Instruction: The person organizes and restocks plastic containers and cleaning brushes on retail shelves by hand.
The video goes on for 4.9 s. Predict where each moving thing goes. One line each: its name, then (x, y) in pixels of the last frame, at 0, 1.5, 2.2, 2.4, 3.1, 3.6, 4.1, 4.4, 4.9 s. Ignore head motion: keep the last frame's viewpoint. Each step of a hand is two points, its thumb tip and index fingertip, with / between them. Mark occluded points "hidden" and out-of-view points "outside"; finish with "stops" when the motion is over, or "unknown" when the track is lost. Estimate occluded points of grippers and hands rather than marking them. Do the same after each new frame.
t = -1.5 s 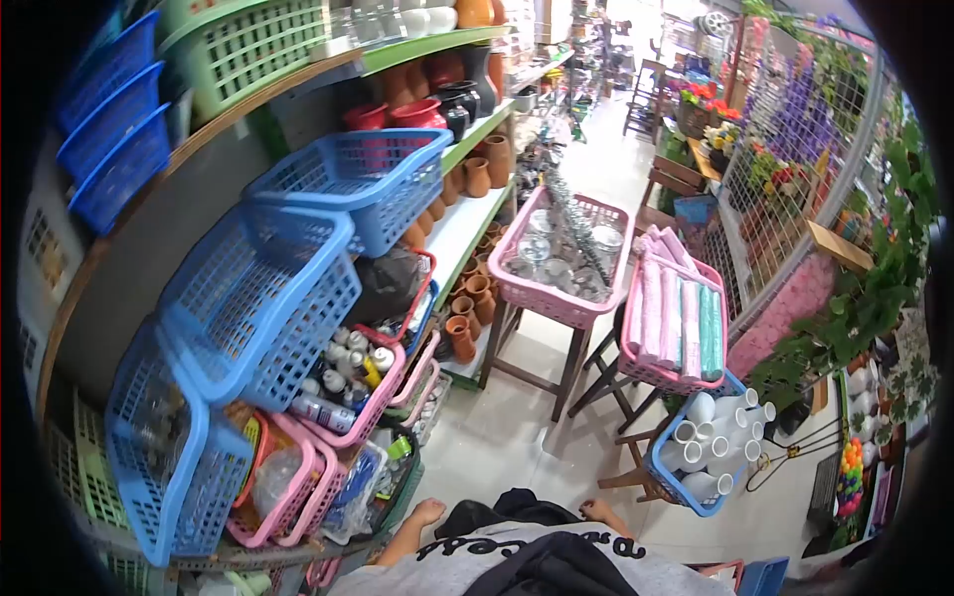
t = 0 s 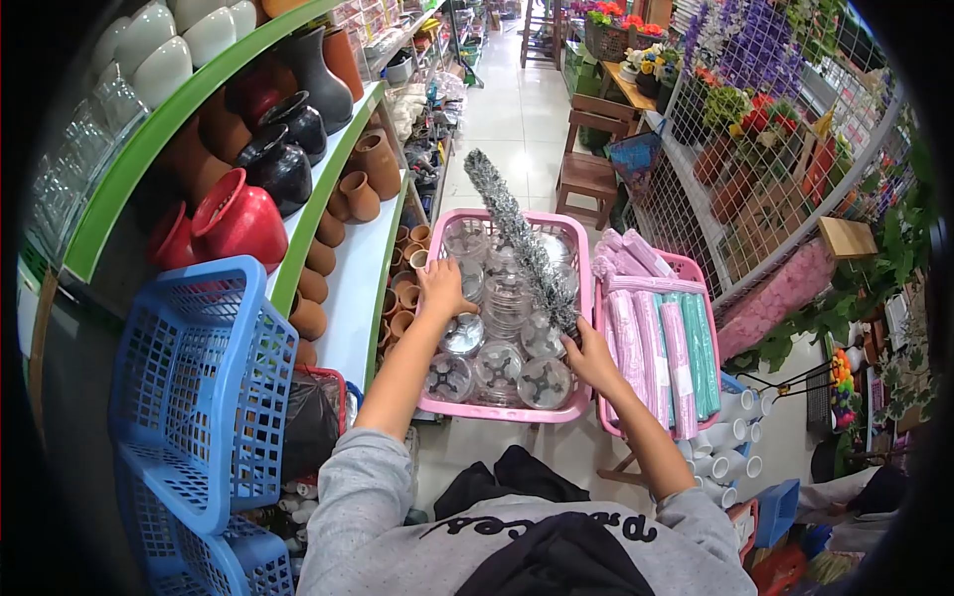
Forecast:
grey fluffy duster: (525, 243) (513, 204) (461, 281) (516, 238) (479, 264) (473, 263) (473, 272) (462, 278) (491, 273)
round clear plastic container: (461, 282) (501, 340) (460, 316) (480, 301) (478, 303) (473, 305) stops
left hand: (474, 312)/(452, 257) (434, 309)/(465, 294) (432, 287)/(473, 273) (440, 287)/(481, 273) (438, 288)/(484, 273) (434, 290)/(474, 275) (476, 320)/(474, 290) (482, 323)/(477, 301) (494, 328)/(466, 287)
right hand: (562, 340)/(573, 335) (517, 345)/(532, 316) (546, 388)/(557, 385) (571, 359)/(575, 363) (551, 381)/(561, 378) (552, 379)/(563, 379) (566, 389)/(576, 391) (556, 393)/(570, 394) (564, 393)/(574, 398)

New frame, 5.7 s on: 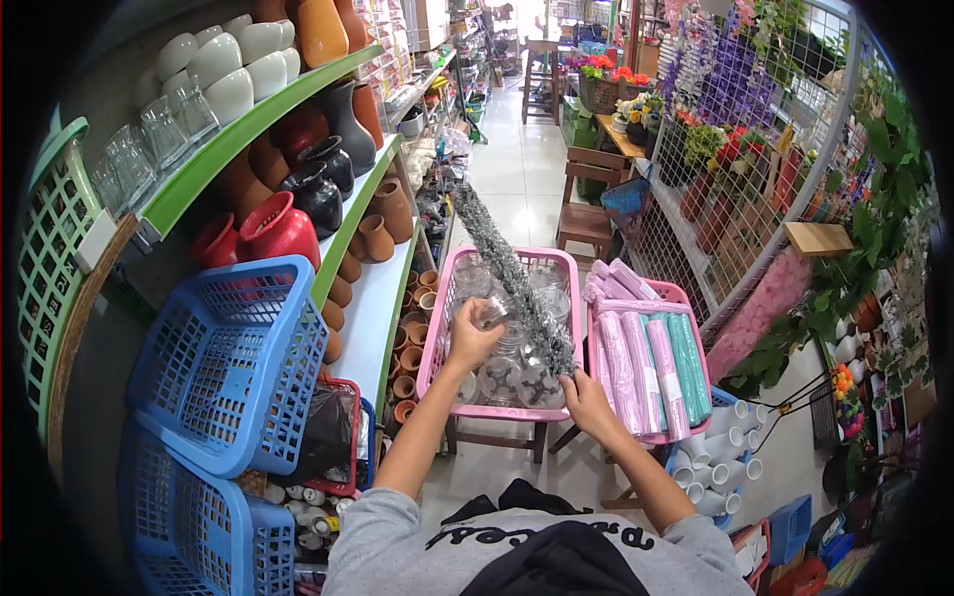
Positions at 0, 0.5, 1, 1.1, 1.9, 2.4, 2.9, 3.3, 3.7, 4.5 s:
grey fluffy duster: (511, 279) (514, 276) (507, 276) (512, 275) (496, 277) (471, 280) (483, 287) (545, 231) (507, 220) (481, 314)
round clear plastic container: (489, 311) (484, 310) (483, 312) (485, 310) (480, 317) (478, 312) (476, 311) (513, 319) (511, 329) (473, 294)
left hand: (504, 326)/(493, 307) (500, 321)/(477, 305) (500, 325)/(484, 309) (499, 321)/(474, 311) (464, 296)/(476, 299) (471, 295)/(485, 289) (474, 304)/(460, 281) (494, 317)/(516, 312) (513, 327)/(515, 318) (450, 278)/(487, 272)
right hand: (563, 377)/(570, 386) (560, 373)/(567, 382) (554, 377)/(564, 387) (556, 373)/(567, 386) (552, 362)/(566, 374) (546, 370)/(558, 367) (554, 375)/(564, 376) (534, 326)/(541, 333) (522, 334)/(528, 328) (566, 387)/(575, 384)

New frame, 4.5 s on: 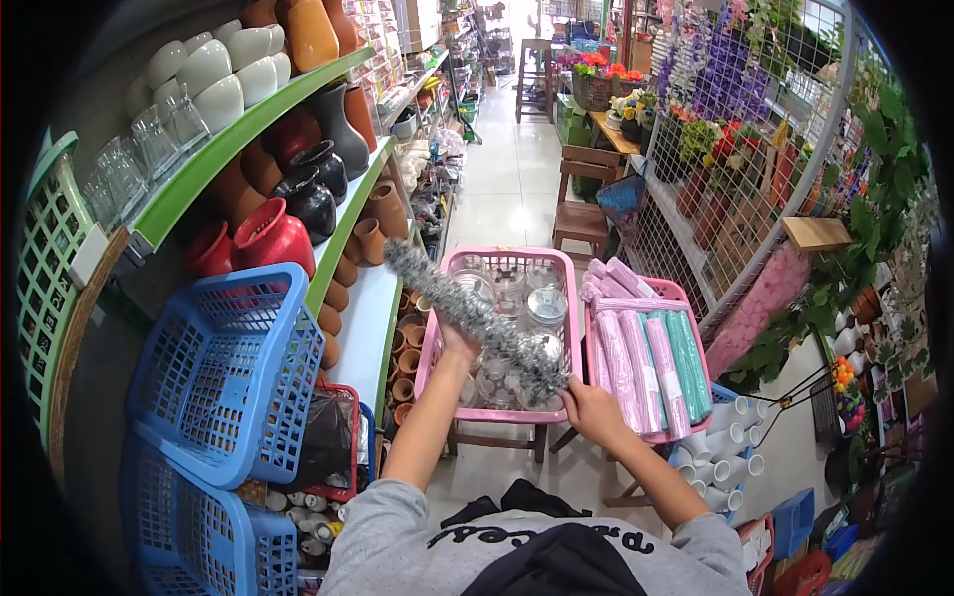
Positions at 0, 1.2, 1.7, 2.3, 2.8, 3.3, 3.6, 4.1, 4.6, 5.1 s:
grey fluffy duster: (477, 317) (521, 307) (617, 256) (598, 267) (600, 271) (591, 276) (570, 263) (557, 243) (548, 246) (522, 232)
round clear plastic container: (468, 298) (437, 270) (480, 282) (538, 292) (568, 324) (569, 326) (562, 328) (562, 328) (562, 328) hidden
round clear plastic container: hidden hidden hidden hidden hidden hidden (512, 313) (509, 313) (493, 301) (485, 300)
left hand: (444, 283)/(482, 275) (406, 263)/(441, 255) (472, 266)/(484, 266) (544, 299)/(529, 286) (579, 350)/(559, 301) (575, 353)/(553, 297) (547, 333)/(520, 292) (525, 325)/(482, 294) (512, 314)/(461, 281) (501, 314)/(444, 271)
right hand: (565, 389)/(574, 386) (607, 370)/(614, 369) (649, 355)/(648, 361) (631, 359)/(632, 371) (632, 369)/(632, 379) (624, 375)/(626, 385) (605, 358)/(606, 369) (582, 324)/(582, 333) (576, 322)/(574, 336) (516, 303)/(523, 307)

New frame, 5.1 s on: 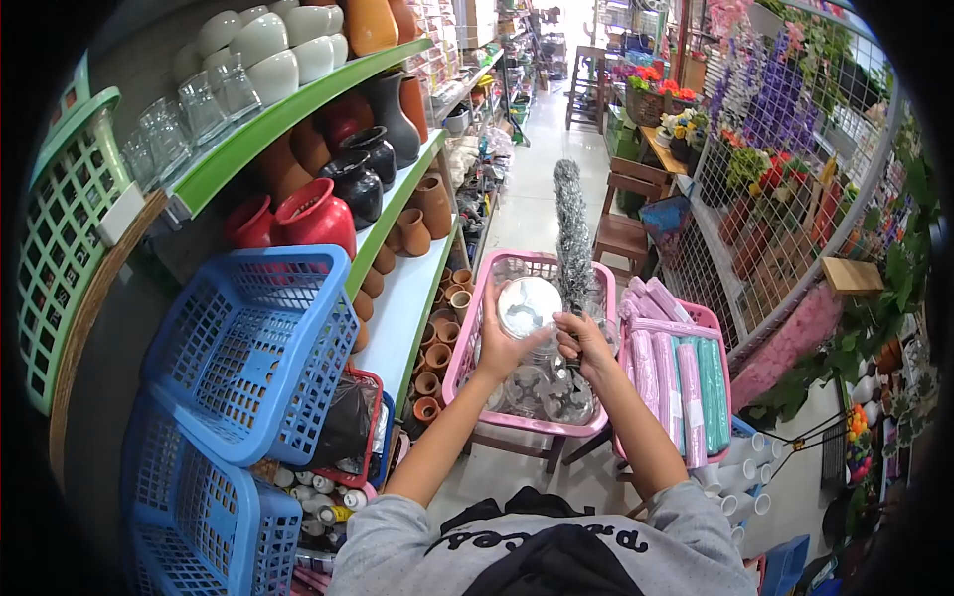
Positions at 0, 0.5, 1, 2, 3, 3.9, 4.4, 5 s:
grey fluffy duster: (572, 243) (558, 230) (526, 263) (542, 257) (550, 273) (534, 272) (544, 274) (518, 276)
round clear plastic container: (529, 307) (525, 311) (504, 270) (519, 287) (516, 279) (506, 284) (507, 285) (501, 291)
left hand: (544, 322)/(490, 273) (502, 297)/(534, 290) (472, 252)/(507, 251) (514, 278)/(531, 271) (535, 299)/(520, 279) (524, 299)/(511, 268) (523, 293)/(512, 259) (501, 263)/(517, 263)
right hand: (558, 313)/(565, 317) (557, 307)/(564, 313) (583, 364)/(592, 364) (596, 364)/(606, 369) (603, 378)/(610, 381) (587, 376)/(597, 381) (594, 379)/(601, 382) (587, 372)/(597, 374)

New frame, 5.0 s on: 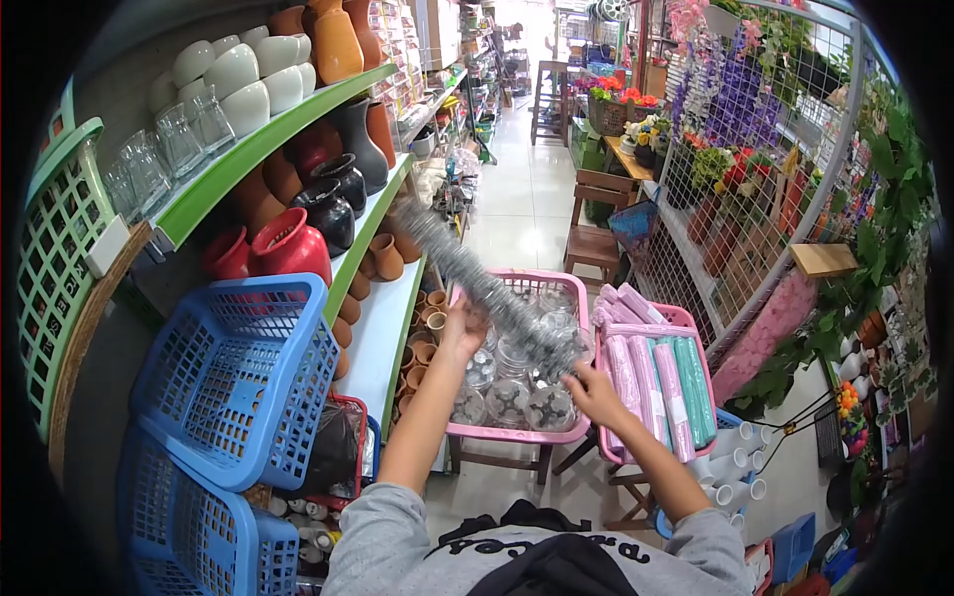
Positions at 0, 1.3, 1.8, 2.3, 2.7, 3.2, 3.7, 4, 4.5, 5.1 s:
grey fluffy duster: (489, 292) (550, 226) (527, 210) (508, 297) (516, 305) (525, 303) (588, 314) (612, 314) (584, 327) (512, 303)
round clear plastic container: (474, 308) (522, 307) (519, 316) (469, 268) (460, 256) (453, 267) (515, 275) (526, 273) (494, 283) (487, 298)
left hand: (472, 281)/(487, 280) (500, 313)/(521, 308) (504, 291)/(527, 299) (439, 256)/(481, 251) (435, 249)/(472, 239) (424, 254)/(464, 247) (490, 259)/(525, 261) (497, 260)/(532, 264) (469, 272)/(505, 270) (460, 275)/(494, 267)
right hand: (563, 379)/(574, 380) (547, 315)/(553, 325) (536, 310)/(538, 312) (587, 378)/(597, 382) (607, 377)/(612, 380) (611, 369)/(615, 364) (660, 382)/(668, 381) (689, 379)/(697, 384) (673, 387)/(681, 389) (595, 378)/(598, 379)

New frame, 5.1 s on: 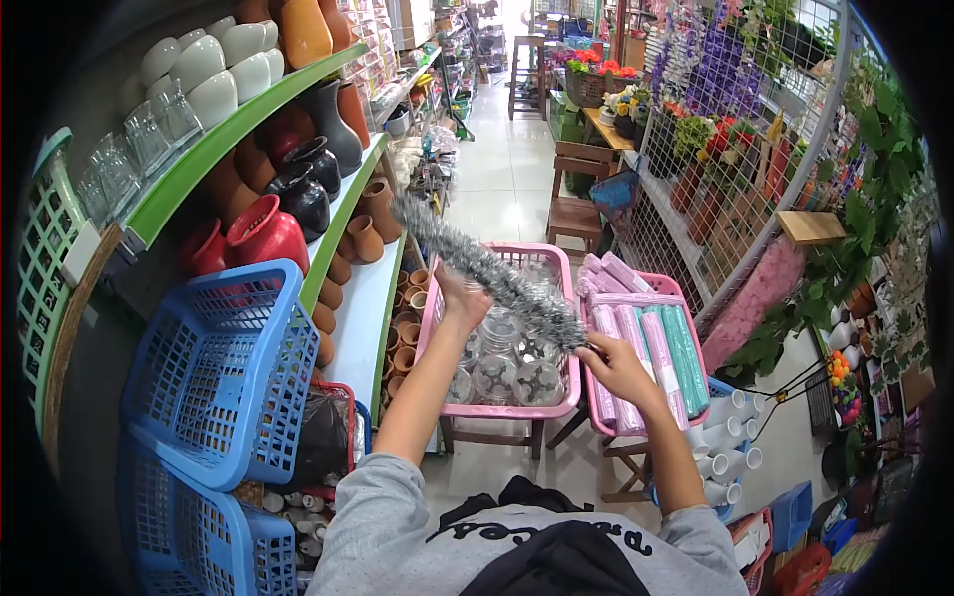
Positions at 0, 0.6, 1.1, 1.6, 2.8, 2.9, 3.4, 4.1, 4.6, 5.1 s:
grey fluffy duster: (492, 276) (519, 238) (470, 285) stops
round clear plastic container: (557, 323) (557, 323) (557, 323) (557, 323) (561, 311) (562, 315) (557, 310) (522, 320) (450, 492) outside
round clear plastic container: (467, 273) (447, 285) (445, 312) (470, 316) (511, 313) (513, 308) (506, 309) (453, 350) (388, 526) outside
left hand: (437, 251)/(472, 241) (412, 281)/(458, 272) (413, 304)/(449, 302) (446, 300)/(476, 297) (494, 310)/(499, 312) (498, 308)/(503, 310) (493, 307)/(496, 305) (435, 358)/(433, 340) (372, 545)/(359, 516) outside
right hand: (581, 350)/(585, 350) (559, 322)/(562, 318) (513, 365)/(514, 338) (488, 332)/(490, 314) (545, 318)/(573, 285) (553, 329)/(581, 289) (550, 333)/(579, 287) (521, 358)/(522, 280) (467, 513)/(432, 431) outside

